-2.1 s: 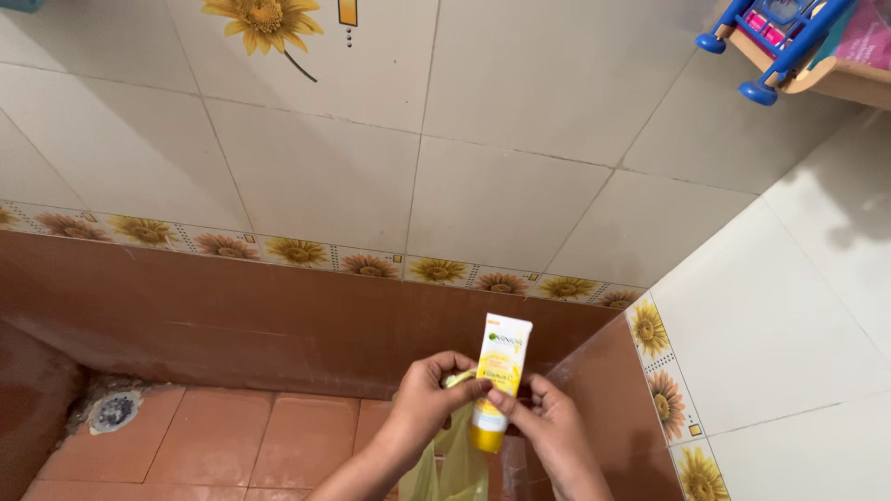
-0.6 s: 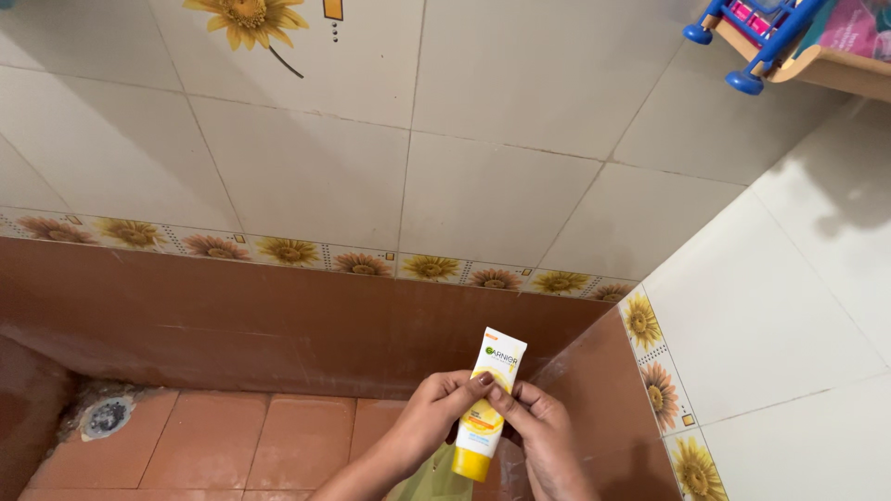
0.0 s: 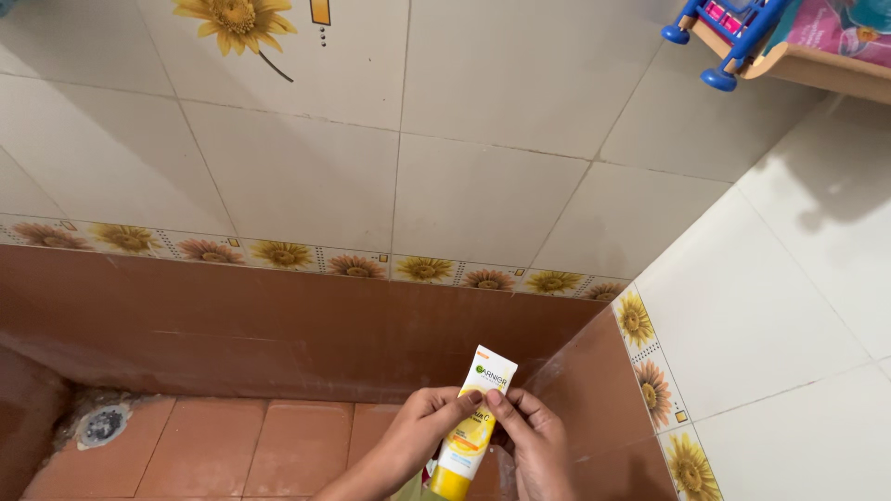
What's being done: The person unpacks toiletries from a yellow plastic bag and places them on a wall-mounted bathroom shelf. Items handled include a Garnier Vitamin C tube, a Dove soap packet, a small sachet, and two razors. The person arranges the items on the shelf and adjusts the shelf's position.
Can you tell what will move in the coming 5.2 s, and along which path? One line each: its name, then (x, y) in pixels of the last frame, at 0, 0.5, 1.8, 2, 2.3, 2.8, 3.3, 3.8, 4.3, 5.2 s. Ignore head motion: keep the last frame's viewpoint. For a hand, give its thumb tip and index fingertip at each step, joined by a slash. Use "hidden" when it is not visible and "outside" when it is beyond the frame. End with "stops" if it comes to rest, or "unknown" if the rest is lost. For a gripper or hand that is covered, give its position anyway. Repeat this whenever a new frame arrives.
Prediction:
yellow and white Garnier tube: (471, 423) (492, 440) outside outside outside outside outside outside outside outside
yellow plastic bag: (414, 490) (433, 499) outside outside outside outside outside outside outside outside
left hand: (476, 392)/(489, 421) (494, 396)/(507, 418) outside outside outside outside outside outside outside outside
right hand: (499, 397)/(487, 397) (524, 408)/(506, 411) outside outside outside outside outside outside outside outside

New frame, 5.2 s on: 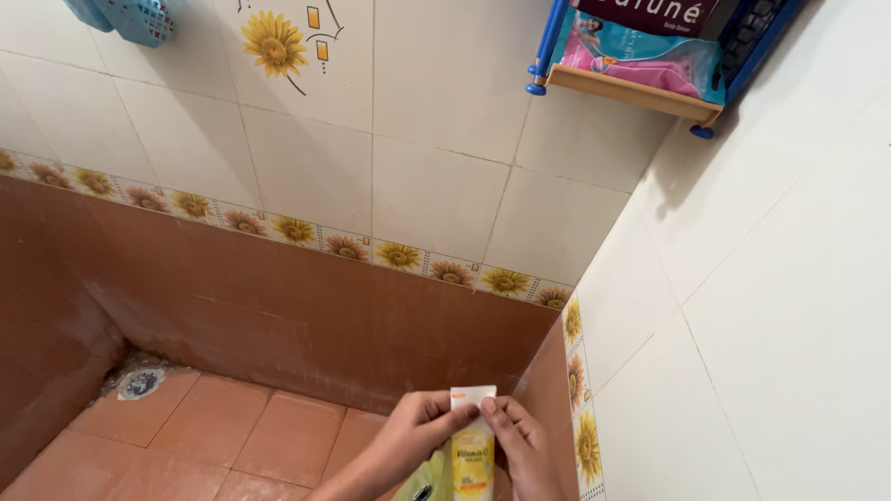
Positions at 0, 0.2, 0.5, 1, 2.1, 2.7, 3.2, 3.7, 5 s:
yellow and white Garnier tube: (473, 454) (467, 441) (473, 434) (469, 419) (463, 394) (459, 391) (471, 398) (461, 393) (461, 419)
yellow plastic bag: (427, 483) (422, 479) (419, 483) (421, 475) (418, 477) (412, 478) (420, 477) (412, 483) (411, 476)
left hand: (471, 408)/(481, 419) (460, 387)/(466, 414) (473, 420)/(477, 436) (460, 417)/(452, 433) (453, 428)/(446, 425) (451, 415)/(443, 421) (461, 422)/(450, 427) (458, 424)/(454, 428) (453, 398)/(457, 405)
right hand: (492, 404)/(480, 414) (471, 420)/(465, 422) (484, 414)/(474, 417) (473, 420)/(470, 418) (473, 422)/(466, 424) (472, 423)/(470, 414) (479, 413)/(473, 413) (477, 418)/(471, 408) (481, 412)/(468, 410)

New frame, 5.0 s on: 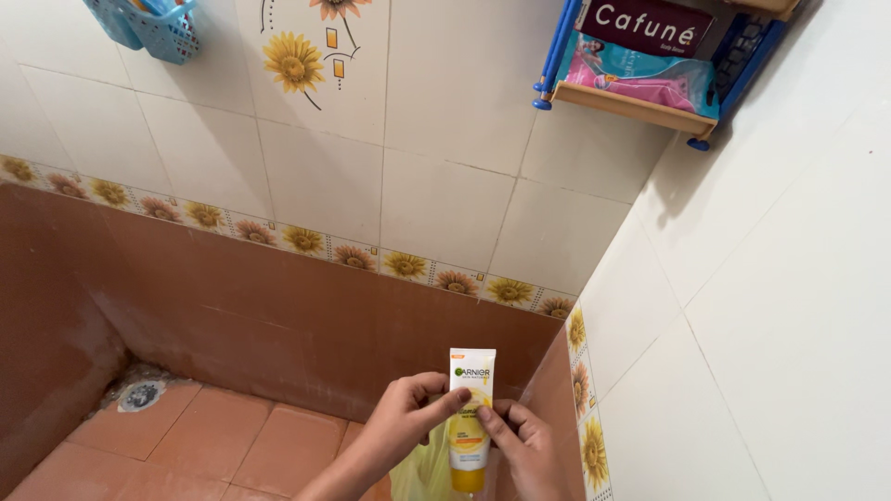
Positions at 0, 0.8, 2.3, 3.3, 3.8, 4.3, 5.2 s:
yellow and white Garnier tube: (469, 417) (478, 452) (485, 296) outside outside outside outside
yellow plastic bag: (422, 470) (432, 481) (434, 329) outside outside outside outside
left hand: (463, 394)/(466, 403) (480, 417)/(477, 425) (478, 233)/(467, 240) outside outside stops
right hand: (489, 411)/(475, 411) (502, 406)/(488, 405) (497, 251)/(498, 239) outside outside outside outside

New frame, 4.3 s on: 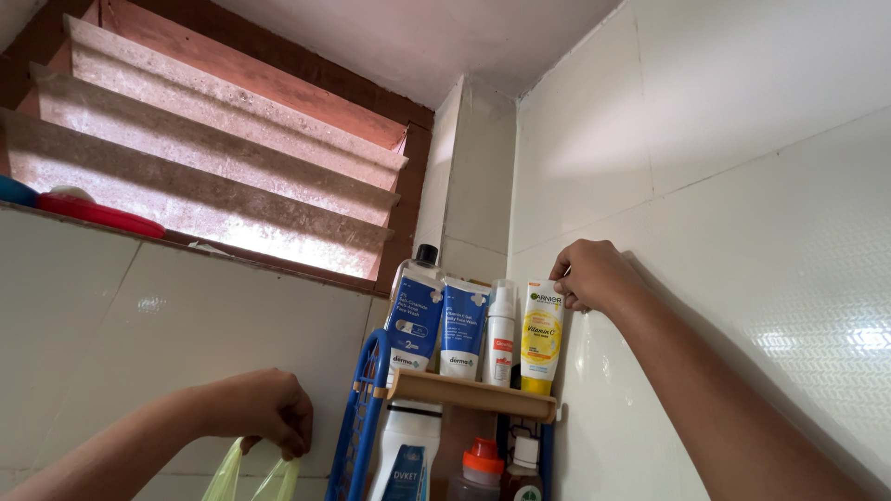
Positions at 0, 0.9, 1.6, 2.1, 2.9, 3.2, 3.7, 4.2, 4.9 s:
yellow and white Garnier tube: (542, 338) (533, 355) (527, 353) stops
yellow plastic bag: (253, 480) (257, 476) (260, 463) (254, 447) (257, 449) (247, 449) stops
right hand: (559, 287)/(556, 284) (552, 301)/(548, 305) (530, 283)/(535, 280) (500, 291)/(497, 278) (492, 301)/(490, 287) (489, 300)/(489, 288) (490, 298)/(490, 289) (490, 303)/(494, 288) (526, 307)/(512, 289)

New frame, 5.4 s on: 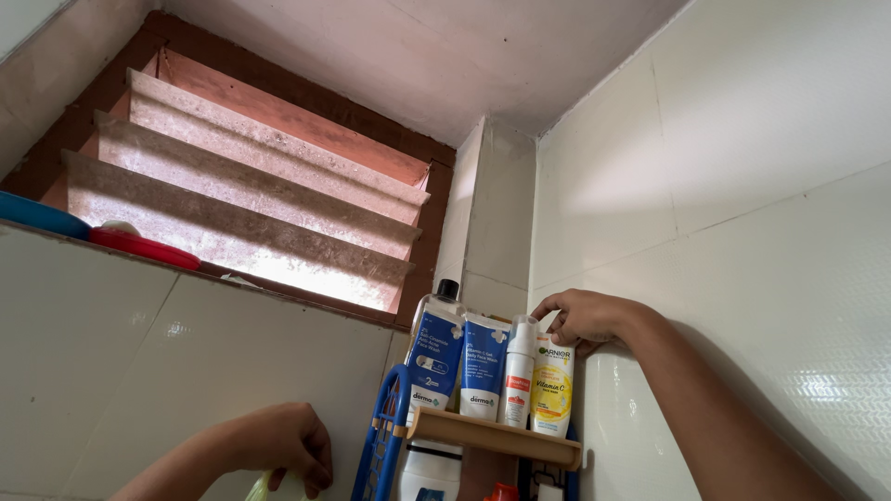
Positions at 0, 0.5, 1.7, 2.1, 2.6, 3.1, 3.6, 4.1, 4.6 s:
right hand: (553, 341)/(536, 321) (545, 322)/(535, 306) (485, 317)/(483, 318) (486, 317)/(484, 320) (503, 301)/(508, 307) (510, 319)/(510, 318) (517, 303)/(518, 300) (554, 336)/(545, 328) (551, 335)/(544, 329)

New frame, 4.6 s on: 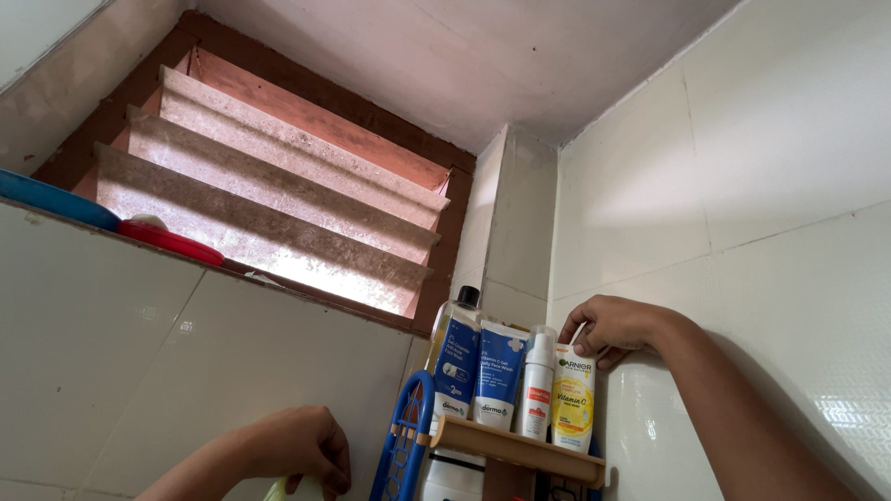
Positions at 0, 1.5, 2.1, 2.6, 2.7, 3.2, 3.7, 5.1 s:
yellow and white Garnier tube: (574, 402) outside hidden hidden hidden hidden hidden hidden
yellow plastic bag: (284, 490) outside hidden hidden hidden hidden hidden hidden
left hand: (340, 487)/(335, 489) outside unknown
right hand: (575, 352)/(566, 345) outside unknown

